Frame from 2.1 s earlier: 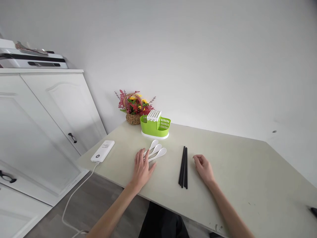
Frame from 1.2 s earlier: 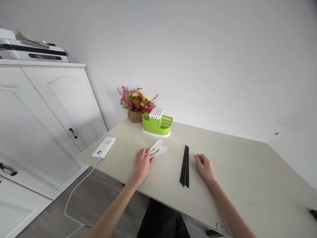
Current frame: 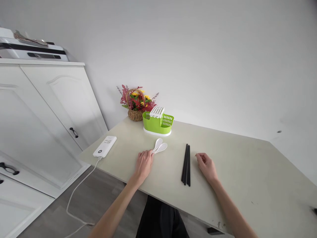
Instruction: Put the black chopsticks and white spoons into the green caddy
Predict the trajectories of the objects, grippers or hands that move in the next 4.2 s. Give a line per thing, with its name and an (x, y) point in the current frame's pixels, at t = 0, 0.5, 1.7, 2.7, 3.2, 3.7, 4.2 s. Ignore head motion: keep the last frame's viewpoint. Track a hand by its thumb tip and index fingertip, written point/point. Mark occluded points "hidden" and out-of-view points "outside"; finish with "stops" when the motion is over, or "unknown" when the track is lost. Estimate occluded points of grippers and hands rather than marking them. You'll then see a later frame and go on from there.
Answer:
bunch of white spoons: (158, 148) (156, 144) (215, 160) (210, 165) (209, 167) (209, 171) (209, 171)
left hand: (153, 154)/(153, 154) (150, 151)/(152, 153) (183, 166)/(184, 165) (177, 170)/(179, 174) (178, 170)/(180, 174) (178, 169)/(180, 174) (162, 121)/(161, 117)
right hand: (197, 155)/(196, 158) (196, 154)/(196, 158) (213, 154)/(211, 163) (207, 162)/(212, 170) (206, 167)/(213, 173) (215, 167)/(219, 170) (249, 181)/(248, 184)

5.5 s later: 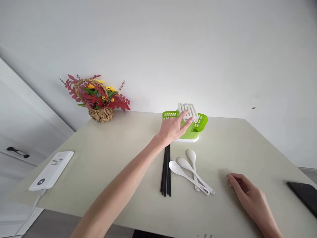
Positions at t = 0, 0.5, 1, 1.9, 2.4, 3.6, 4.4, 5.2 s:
green utensil caddy: (186, 125) (193, 133) stops
pair of black chopsticks: (163, 169) (163, 169) (163, 169) (163, 169) (162, 170) (161, 170) (150, 158) (137, 148)
left hand: (193, 119)/(188, 112) (192, 128)/(192, 117) (163, 149)/(157, 155) (164, 157)/(160, 160) (163, 156)/(160, 160) (163, 156)/(159, 158) (153, 149)/(152, 145) (141, 145)/(143, 143)
right hand: (229, 178)/(228, 180) (229, 178)/(229, 179) (221, 170)/(223, 173) (208, 146)/(208, 150) (207, 147)/(207, 150) stops

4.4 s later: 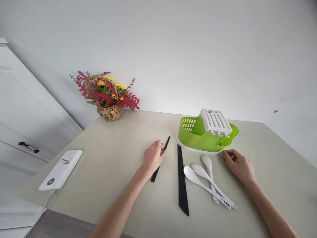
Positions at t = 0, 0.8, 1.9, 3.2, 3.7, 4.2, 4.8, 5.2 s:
pair of black chopsticks: (161, 159) (147, 148) (149, 150) (154, 137) (158, 136) (164, 139) (185, 166) (182, 159)
left hand: (164, 150)/(164, 146) (151, 145)/(154, 144) (153, 146)/(153, 147) (157, 141)/(158, 147) (155, 141)/(154, 151) (160, 145)/(159, 156) (181, 167)/(181, 176) (181, 163)/(187, 170)
right hand: (224, 152)/(224, 155) (223, 153)/(224, 156) (223, 153)/(224, 156) (223, 154)/(224, 157) (223, 154)/(224, 157) (231, 160)/(230, 162) (186, 165)/(189, 179) (183, 155)/(191, 170)

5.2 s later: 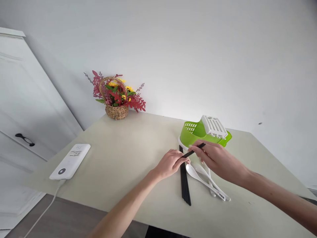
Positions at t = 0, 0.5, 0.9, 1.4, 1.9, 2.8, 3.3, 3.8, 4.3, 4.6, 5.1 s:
pair of black chopsticks: (188, 154) (183, 145) (185, 145) (186, 146) (186, 144) (223, 101) (200, 121) stops
left hand: (187, 157)/(191, 165) (184, 154)/(189, 156) (184, 157)/(187, 156) (185, 158)/(188, 161) (183, 158)/(187, 159) (182, 156)/(183, 162) (182, 156)/(172, 166) (183, 157)/(173, 165) (179, 157)/(173, 162) (179, 159)/(173, 164) (179, 160)/(172, 165)
right hand: (193, 147)/(198, 160) (184, 134)/(186, 144) (186, 136)/(188, 147) (188, 136)/(194, 146) (189, 134)/(196, 143) (242, 82)/(244, 93) (206, 106)/(210, 111) (201, 107)/(205, 110) (199, 142)/(201, 148) (192, 193)/(202, 205) (187, 190)/(192, 200)

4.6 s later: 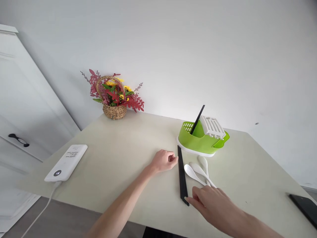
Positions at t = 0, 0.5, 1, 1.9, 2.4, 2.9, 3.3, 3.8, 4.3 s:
pair of black chopsticks: (183, 176) (183, 175) (183, 175) (186, 175) (185, 176) (182, 172) (175, 160) (170, 144) (171, 144)
left hand: (177, 159)/(171, 164) (177, 161)/(171, 166) (178, 161)/(171, 166) (178, 161)/(171, 167) (179, 161)/(171, 166) (181, 152)/(176, 163) (175, 143)/(176, 151) (169, 137)/(172, 142) (172, 142)/(175, 144)
right hand: (190, 194)/(200, 205) (186, 190)/(190, 200) (186, 186)/(190, 197) (188, 182)/(192, 192) (189, 186)/(195, 193) (184, 181)/(191, 190) (179, 171)/(186, 178) (181, 156)/(177, 163) (184, 158)/(182, 167)

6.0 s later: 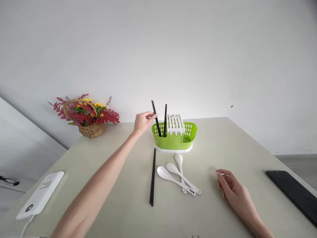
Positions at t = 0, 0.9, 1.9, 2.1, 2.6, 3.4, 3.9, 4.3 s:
pair of black chopsticks: (157, 119) (163, 125) stops
pair of black chopsticks: (153, 177) (153, 177) (133, 154) (123, 170) (125, 196) (127, 203) (125, 204) (117, 191)
right hand: (217, 175)/(215, 173) (218, 177)/(217, 172) (218, 180)/(218, 175) (211, 180)/(212, 176) (139, 219)/(138, 220) (135, 212)/(138, 210) (135, 211)/(135, 211) (159, 211)/(157, 200)

